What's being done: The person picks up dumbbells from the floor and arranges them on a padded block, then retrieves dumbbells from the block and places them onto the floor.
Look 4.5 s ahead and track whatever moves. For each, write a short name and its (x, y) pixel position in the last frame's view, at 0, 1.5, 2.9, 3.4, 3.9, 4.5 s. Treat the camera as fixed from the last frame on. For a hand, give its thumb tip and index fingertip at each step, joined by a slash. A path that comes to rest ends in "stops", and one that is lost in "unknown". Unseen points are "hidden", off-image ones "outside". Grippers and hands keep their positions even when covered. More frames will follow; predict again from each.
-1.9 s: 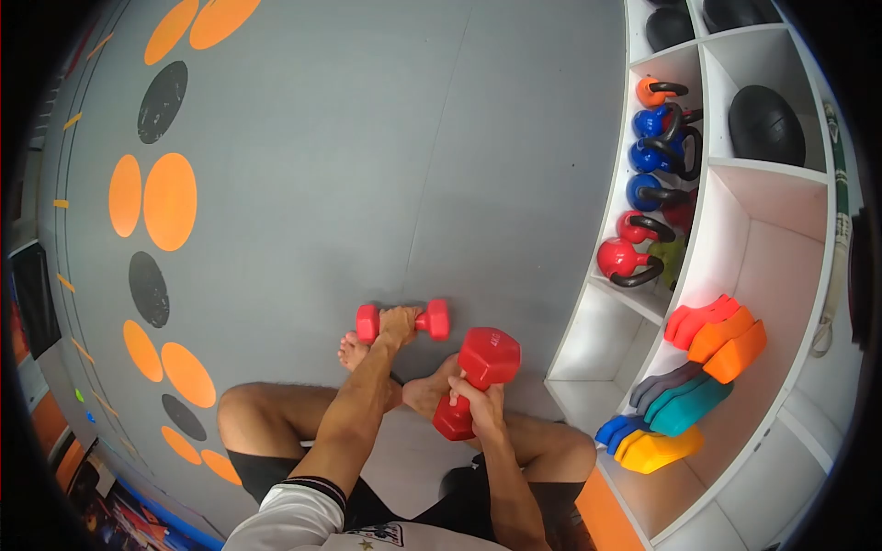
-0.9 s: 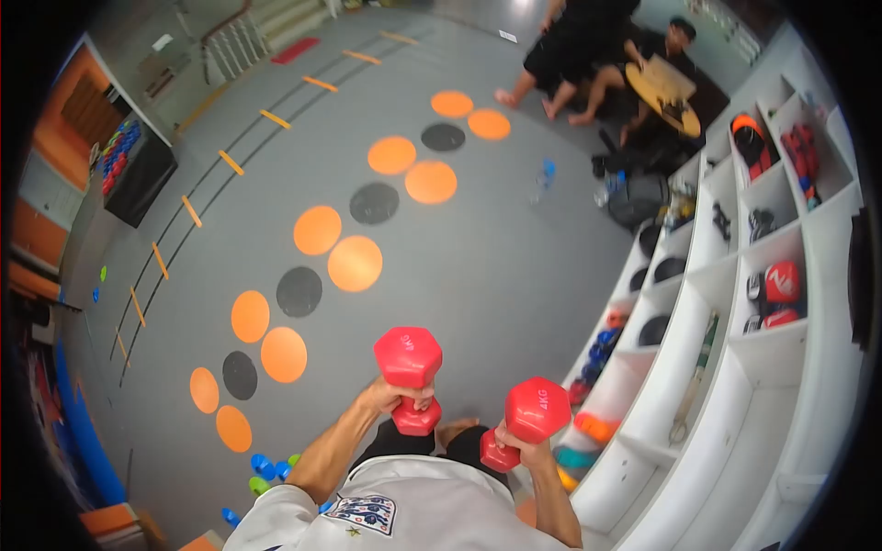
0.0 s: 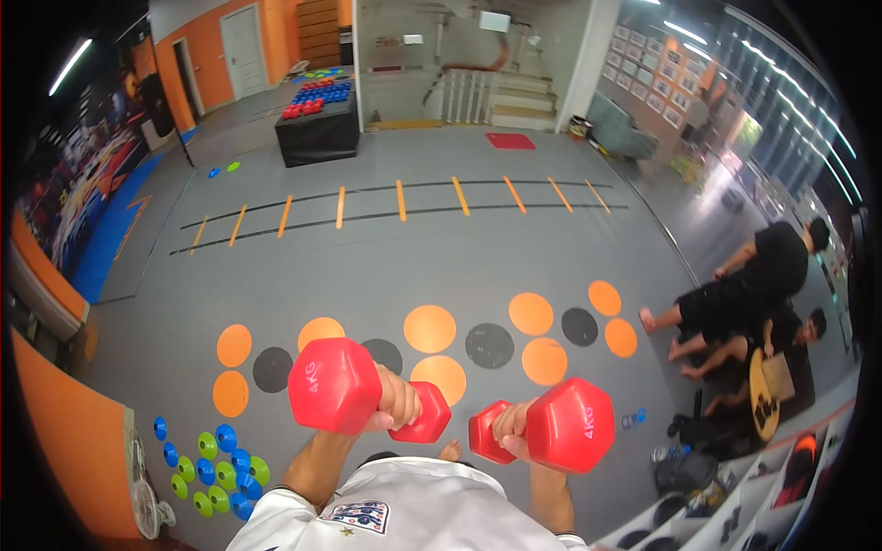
red hex dumbbell: (375, 397) (291, 77) (303, 49) (305, 49) (316, 60) (326, 83)
red hex dumbbell: (537, 428) (356, 73) (329, 51) (328, 53) (344, 66) (339, 84)
left hand: (395, 424)/(384, 418) (296, 80)/(293, 79) (308, 50)/(306, 49) (309, 50)/(308, 50) (321, 60)/(320, 60) (330, 83)/(330, 83)
right hand: (499, 437)/(521, 437) (344, 67)/(349, 67) (320, 50)/(323, 46) (320, 51)/(322, 50) (335, 65)/(337, 64) (334, 81)/(336, 81)

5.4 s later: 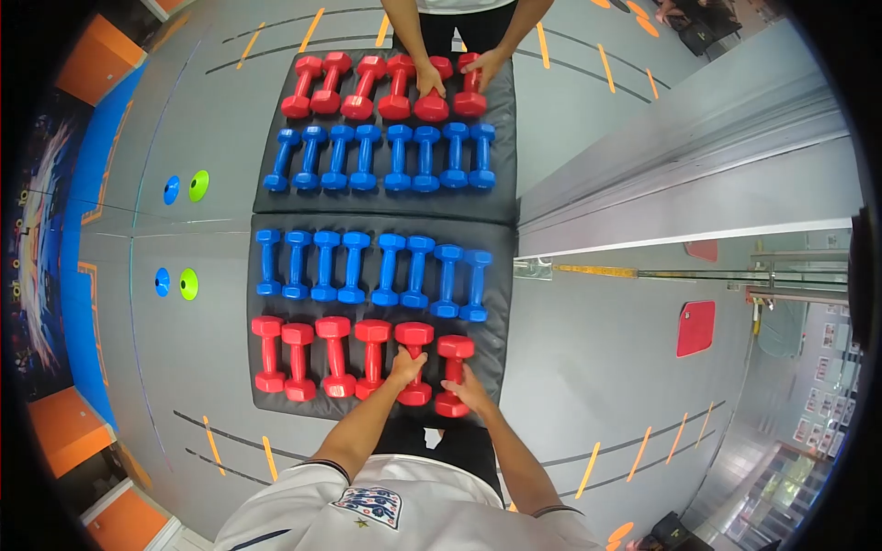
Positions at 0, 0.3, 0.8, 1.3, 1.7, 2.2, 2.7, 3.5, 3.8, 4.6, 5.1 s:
left hand: (427, 355)/(406, 346) (427, 361)/(403, 347) (391, 406)/(385, 390) (345, 497)/(342, 490) (330, 531)/(325, 525) outside outside/(264, 550) (176, 467)/(177, 463) (161, 445)/(164, 443) (158, 366)/(162, 362) (178, 298)/(184, 295)
right hand: (445, 384)/(461, 364) (448, 411)/(459, 381) (493, 430)/(505, 400) (492, 448)/(503, 422) (467, 454)/(479, 432) (398, 517)/(398, 501) (317, 515)/(314, 508) (258, 473)/(259, 466) (250, 487)/(254, 481) (244, 447)/(257, 442) (249, 364)/(274, 358)

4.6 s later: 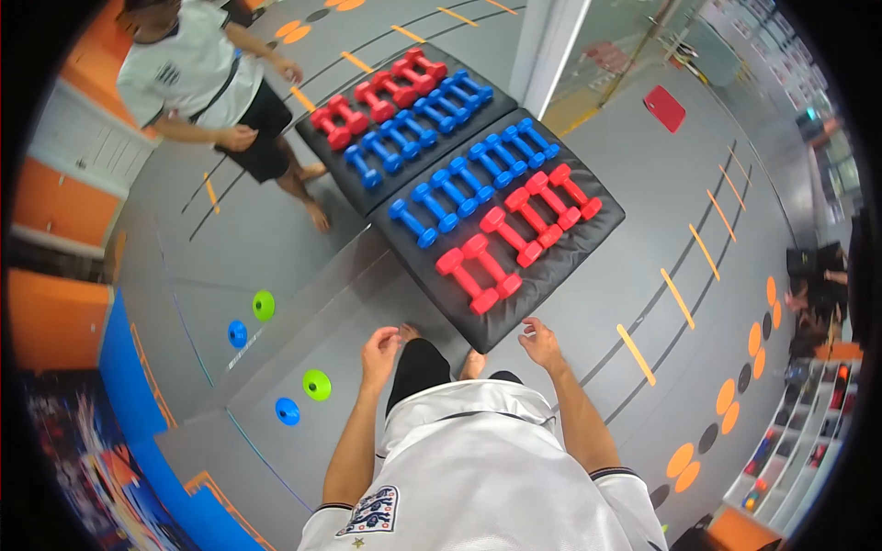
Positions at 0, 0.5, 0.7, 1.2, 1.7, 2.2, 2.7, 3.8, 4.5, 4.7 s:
red hex dumbbell: (466, 281) (466, 281) (466, 281) (467, 282) (466, 283) (467, 285) (445, 325) outside outside outside
blue hex dumbbell: (413, 223) (413, 223) (413, 223) (413, 224) (409, 232) (377, 244) (358, 252) (542, 500) (721, 483) (738, 485)
left hand: (393, 336)/(395, 330) (386, 240)/(389, 234) (379, 229)/(384, 222) (412, 218)/(427, 211) (418, 228)/(424, 227) (383, 243)/(388, 236) (369, 257)/(360, 253) outside/(535, 550) (728, 515)/(730, 507) (742, 512)/(745, 506)
right hand: (519, 338)/(524, 322) (459, 293)/(473, 270) (456, 281)/(465, 272) (460, 281)/(464, 273) (460, 278)/(463, 274) (458, 285)/(467, 272) (432, 314)/(447, 314) outside outside outside

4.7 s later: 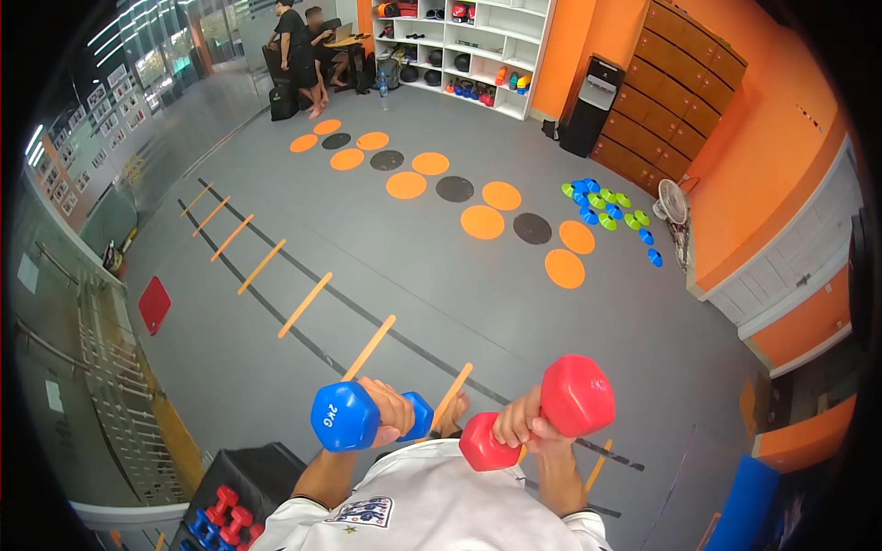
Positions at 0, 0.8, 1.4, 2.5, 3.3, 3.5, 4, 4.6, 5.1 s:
red hex dumbbell: (537, 416) (476, 111) (485, 83) (478, 49) (486, 67) (480, 76) (475, 114) (478, 130) (476, 130)
blue hex dumbbell: (369, 416) (387, 111) (415, 64) (445, 33) (479, 66) (480, 88) (478, 121) stops
left hand: (399, 436)/(383, 436) (405, 113)/(395, 117) (425, 65)/(419, 67) (451, 33)/(448, 33) (483, 65)/(482, 66) (484, 87)/(483, 87) (479, 120)/(479, 120) (475, 117)/(478, 116) (476, 99)/(479, 101)
right hand: (533, 425)/(538, 426) (473, 114)/(468, 112) (472, 88)/(478, 82) (472, 50)/(475, 50) (483, 65)/(485, 66) (478, 74)/(481, 76) (474, 111)/(474, 113) (477, 129)/(481, 130) (475, 111)/(481, 116)

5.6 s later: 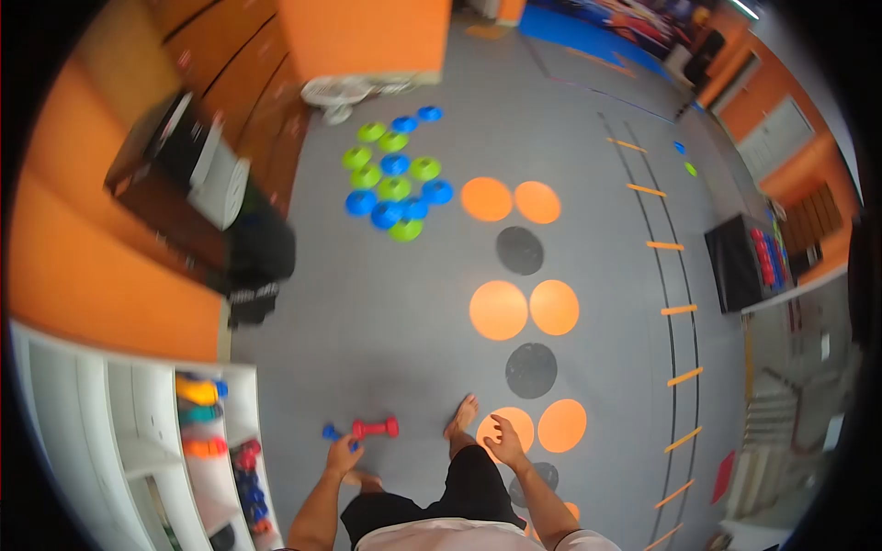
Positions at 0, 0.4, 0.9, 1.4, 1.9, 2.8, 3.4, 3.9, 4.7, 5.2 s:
left hand: (364, 448)/(356, 437) (403, 399)/(398, 390) (526, 267)/(519, 263) (671, 193)/(668, 191) (702, 166)/(700, 164) (723, 144)/(722, 144) (732, 148)/(731, 148) (753, 169)/(754, 172) (769, 204)/(770, 208) (770, 218)/(772, 224)
right hand: (484, 438)/(493, 416) (592, 424)/(602, 413) (647, 363)/(654, 361) (693, 286)/(701, 289) (726, 222)/(730, 222) (732, 190)/(736, 193) (747, 181)/(750, 183) (756, 189)/(759, 192) (764, 215)/(767, 224) (765, 220)/(767, 229)

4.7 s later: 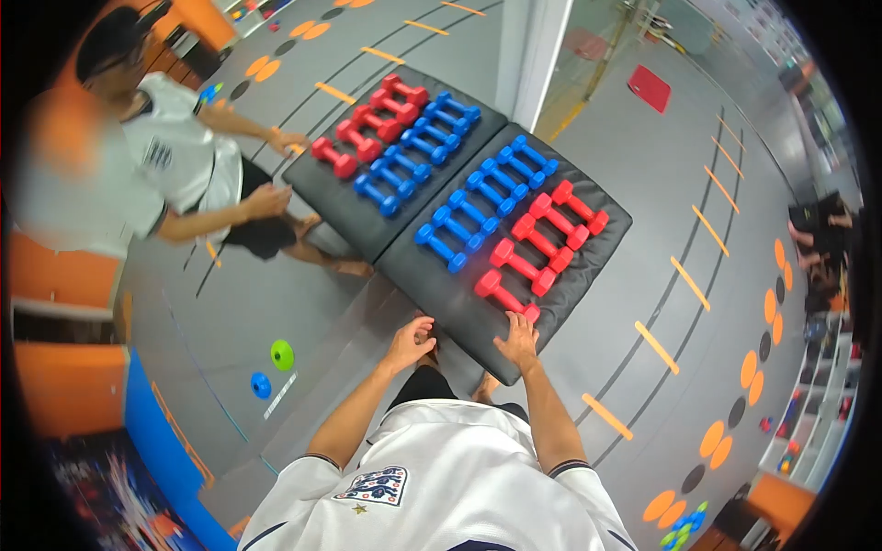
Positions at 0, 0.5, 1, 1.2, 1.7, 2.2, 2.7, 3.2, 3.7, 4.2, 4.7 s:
red hex dumbbell: (507, 299) (507, 299) (507, 299) (507, 299) (507, 302) (505, 308) (531, 391) (540, 517) outside (696, 534) (739, 517)
blue hex dumbbell: (441, 248) (441, 248) (441, 248) (440, 250) (432, 246) (420, 246) (442, 274) (551, 412) (642, 487) (734, 463) (762, 461)
left hand: (434, 341)/(432, 321) (418, 278)/(429, 257) (441, 253)/(452, 247) (446, 249)/(451, 249) (439, 254)/(442, 246) (435, 260)/(427, 250) (449, 290)/(444, 283) (548, 435)/(552, 423) (634, 503)/(642, 496) (731, 478)/(736, 473) (762, 469)/(765, 466)
right hand: (496, 340)/(510, 312) (480, 311)/(502, 290) (489, 297)/(514, 284) (501, 303)/(527, 295) (491, 300)/(508, 285) (493, 302)/(503, 298) (520, 380)/(528, 387) (543, 515)/(545, 521) outside (705, 528)/(707, 531) (744, 514)/(746, 517)

